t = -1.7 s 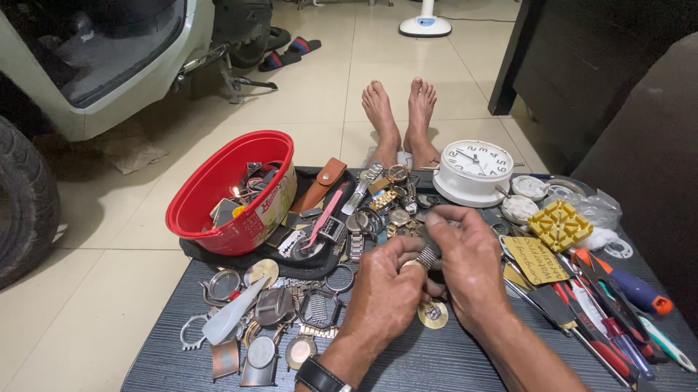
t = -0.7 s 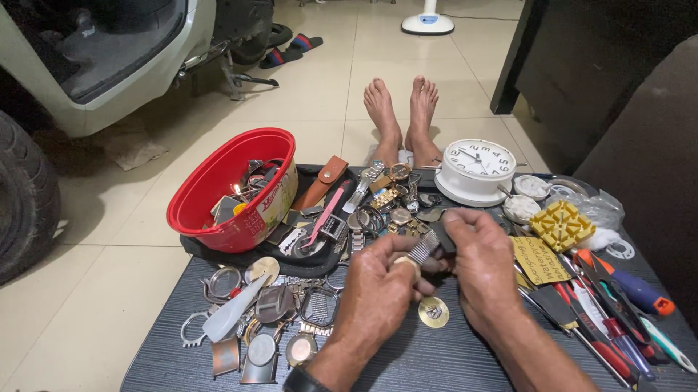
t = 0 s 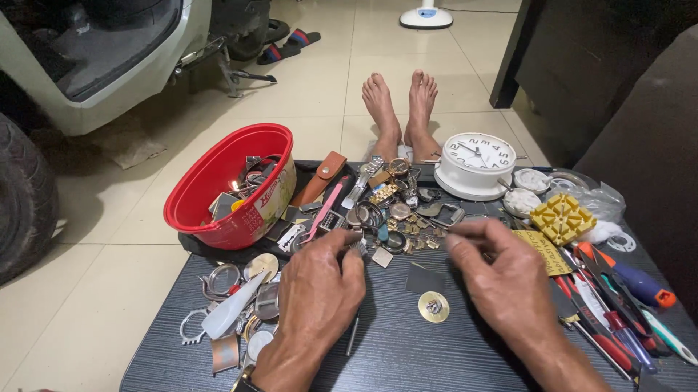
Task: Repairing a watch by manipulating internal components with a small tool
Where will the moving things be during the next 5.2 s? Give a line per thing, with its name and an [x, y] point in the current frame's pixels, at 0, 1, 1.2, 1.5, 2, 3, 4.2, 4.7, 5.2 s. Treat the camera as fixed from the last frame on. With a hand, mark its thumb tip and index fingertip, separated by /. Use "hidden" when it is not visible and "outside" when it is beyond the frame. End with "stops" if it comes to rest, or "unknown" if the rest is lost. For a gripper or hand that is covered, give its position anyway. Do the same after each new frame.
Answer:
gold watch with blue dial: [382, 189] [382, 189] [382, 189] [382, 189] [382, 189] hidden [398, 174] [416, 165] [455, 220]
left hand: [352, 256]/[359, 244] [402, 252]/[390, 258] [404, 254]/[392, 260] [370, 221]/[367, 200] [364, 216]/[353, 211] [379, 195]/[375, 191] [391, 163]/[389, 166] [408, 166]/[411, 169] [445, 236]/[446, 231]
right hand: [451, 251]/[452, 241] [517, 271]/[530, 280] [511, 285]/[525, 297] [515, 256]/[526, 261] [451, 283]/[452, 281] [445, 282]/[448, 285] [443, 281]/[446, 286] [461, 256]/[479, 220] [432, 271]/[428, 246]

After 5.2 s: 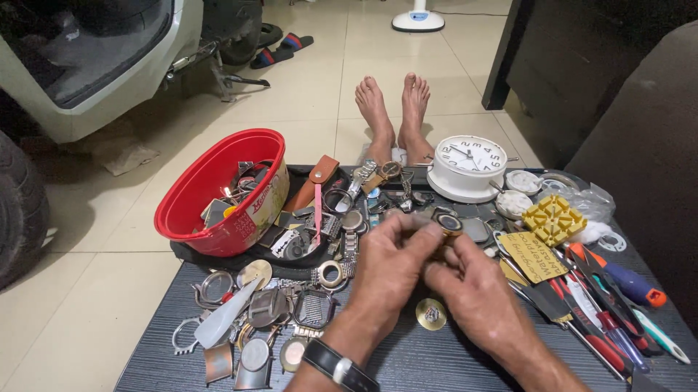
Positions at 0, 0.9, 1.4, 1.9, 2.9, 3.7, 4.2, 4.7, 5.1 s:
gold watch with blue dial: [447, 222] [391, 192] [441, 227] [446, 219] [473, 224] [436, 218] [409, 190] [367, 210] [301, 211]
pink tweezers: [317, 211] [317, 211] [317, 211] [317, 211] [317, 211] [317, 211] [317, 211] [317, 211] [317, 196]
yellow-backed black sandpaper sheet: [531, 257] [531, 257] [531, 257] [523, 234] [509, 256] [495, 265] stops
left hand: [438, 238]/[439, 233] [398, 199]/[404, 213] [444, 243]/[442, 241] [450, 235]/[449, 235] [475, 231]/[485, 244] [441, 227]/[447, 230] [415, 198]/[420, 206] [371, 222]/[375, 216] [303, 219]/[315, 224]
right hand: [426, 273]/[422, 248] [429, 267]/[425, 266] [535, 247]/[566, 235] [540, 251]/[552, 250] [556, 262]/[558, 266] [579, 255]/[578, 249] [440, 308]/[445, 292] [400, 255]/[389, 243] [325, 234]/[328, 236]

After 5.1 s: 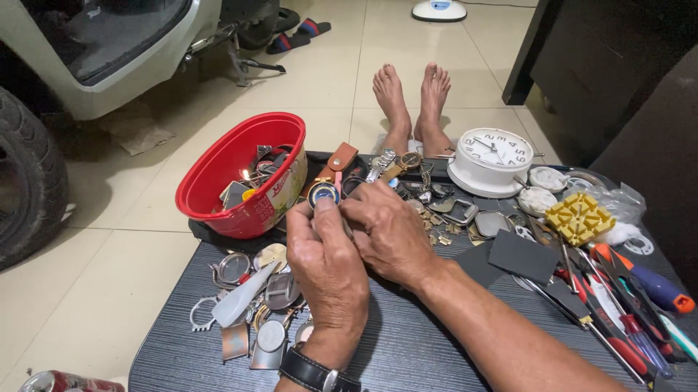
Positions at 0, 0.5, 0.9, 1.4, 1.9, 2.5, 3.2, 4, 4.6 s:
gold watch with blue dial: [323, 196] [317, 200] [319, 206] [325, 216] [327, 208] hidden hidden hidden hidden
pink tweezers: [338, 182] [359, 188] [340, 178] [344, 187] [348, 185] [372, 208] [432, 183] [423, 185] [444, 188]
dark square watch with metal band: [356, 211] [360, 211] [348, 193] [349, 196] [364, 221] [365, 224] [354, 228] [342, 223] [342, 223]
left hand: [324, 204]/[335, 210] [324, 203]/[325, 205] [337, 197]/[325, 198] [349, 199]/[335, 200] [361, 180]/[336, 193] [378, 191]/[366, 194] [359, 203]/[351, 204] [308, 153]/[319, 163] [438, 174]/[437, 215]
right hand: [343, 222]/[345, 223] [368, 193]/[366, 184] [378, 178]/[379, 172] [382, 182]/[382, 176] [371, 193]/[371, 185] [383, 172]/[381, 170] [476, 160]/[489, 161] [448, 195]/[451, 180] [428, 195]/[407, 218]

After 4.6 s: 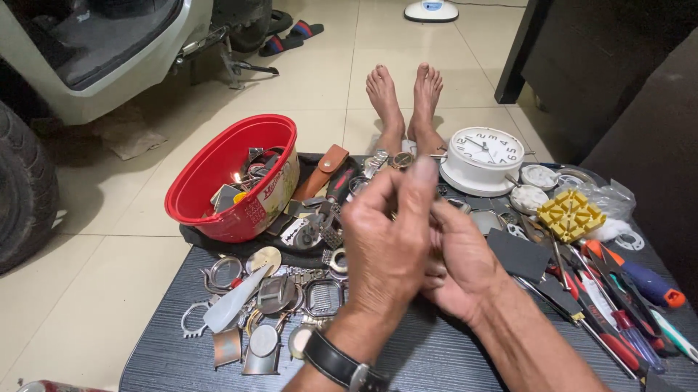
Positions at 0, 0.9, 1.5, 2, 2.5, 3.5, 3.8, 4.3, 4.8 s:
gold watch with blue dial: hidden [422, 218] [428, 232] [412, 211] [407, 230] [444, 233] [443, 237] [452, 232] [448, 233]
pink tweezers: [436, 187] [474, 191] [488, 196] [498, 200] [493, 220] [456, 227] [469, 223] [474, 217] [528, 197]
round gold watch dial: [451, 301] [451, 301] [458, 306] [515, 292] stops
left hand: [428, 173]/[428, 214] [425, 223]/[415, 235] [429, 241]/[403, 217] [421, 235]/[400, 199] [407, 247]/[402, 225] [450, 237]/[459, 234] [448, 249]/[455, 239] [454, 245]/[457, 247] [453, 246]/[451, 234]
right hand: [420, 194]/[400, 218] [443, 199]/[433, 227] [473, 215]/[458, 219] [512, 215]/[477, 226] [489, 245]/[477, 245] [470, 244]/[455, 273] [482, 236]/[468, 262] [481, 237]/[460, 247] [525, 202]/[551, 204]

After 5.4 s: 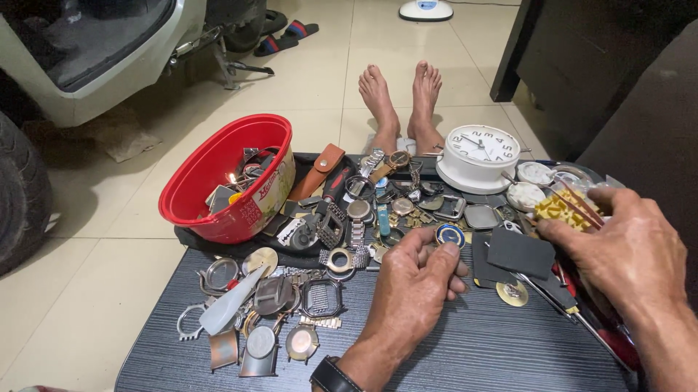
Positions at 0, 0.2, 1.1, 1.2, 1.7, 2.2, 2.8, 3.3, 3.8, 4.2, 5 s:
gold watch with blue dial: [449, 236] [449, 238] [452, 238] [453, 239] [435, 234] [424, 237] [442, 236] [431, 229] [434, 228] [438, 230] [437, 237]
pink tweezers: [578, 207] [625, 208] [572, 208] [572, 211] [481, 231] [469, 241] [468, 245] [456, 246] [456, 246] [457, 245] [462, 239]
yellow plastic holder block: [564, 210] [590, 216] [589, 247] stops
small white cotton wad: hidden hidden hidden hidden [451, 228] [431, 229] [448, 233] [431, 224] [434, 224] [438, 230] [437, 223]
left hand: [453, 251]/[454, 238] [452, 251]/[454, 239] [453, 251]/[453, 238] [456, 252]/[455, 239] [426, 226]/[442, 229] [418, 229]/[435, 232] [434, 224]/[448, 237] [420, 227]/[436, 230] [423, 231]/[437, 228] [429, 228]/[442, 227] [432, 234]/[444, 225]
right hand: [546, 225]/[598, 198] [578, 231]/[633, 209] [576, 220]/[588, 220] [575, 217]/[587, 220] [503, 245]/[504, 243] [475, 261]/[473, 250] [471, 261]/[468, 249] [464, 266]/[466, 249] [463, 263]/[460, 244] [466, 263]/[462, 250] [475, 260]/[470, 247]

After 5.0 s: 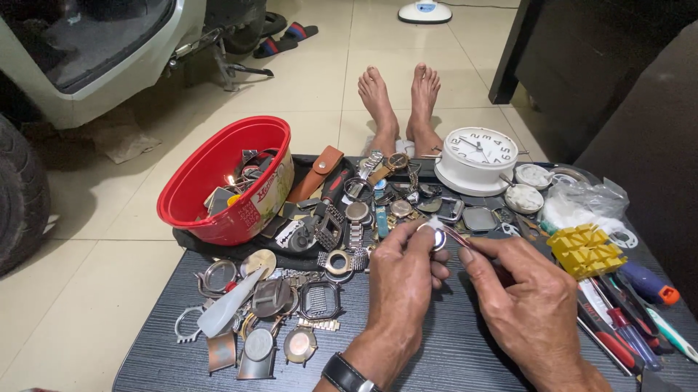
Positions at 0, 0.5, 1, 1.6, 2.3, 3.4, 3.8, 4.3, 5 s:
gold watch with blue dial: [434, 237] [429, 235] [432, 234] [441, 228] [409, 226] [435, 224] [435, 228] [441, 227] [436, 224]
pink tweezers: [459, 240] [460, 253] [458, 244] [464, 244] [430, 243] [459, 242] stops
small white cotton wad: [434, 223] [432, 235] [433, 229] [442, 228] [412, 228] [437, 228] [438, 229] [441, 226] [437, 232]
left hand: [429, 235]/[441, 226] [427, 231]/[432, 218] [431, 242]/[433, 213] [435, 238]/[437, 212] [405, 231]/[406, 217] [428, 226]/[430, 211] [428, 228]/[433, 213] [443, 249]/[432, 210] [438, 243]/[431, 214]
right hand: [471, 260]/[467, 247] [464, 272]/[466, 255] [468, 263]/[465, 252] [471, 265]/[471, 254] [443, 264]/[440, 254] [466, 264]/[467, 252] [465, 265]/[467, 251] [471, 259]/[470, 253] [471, 263]/[472, 258]

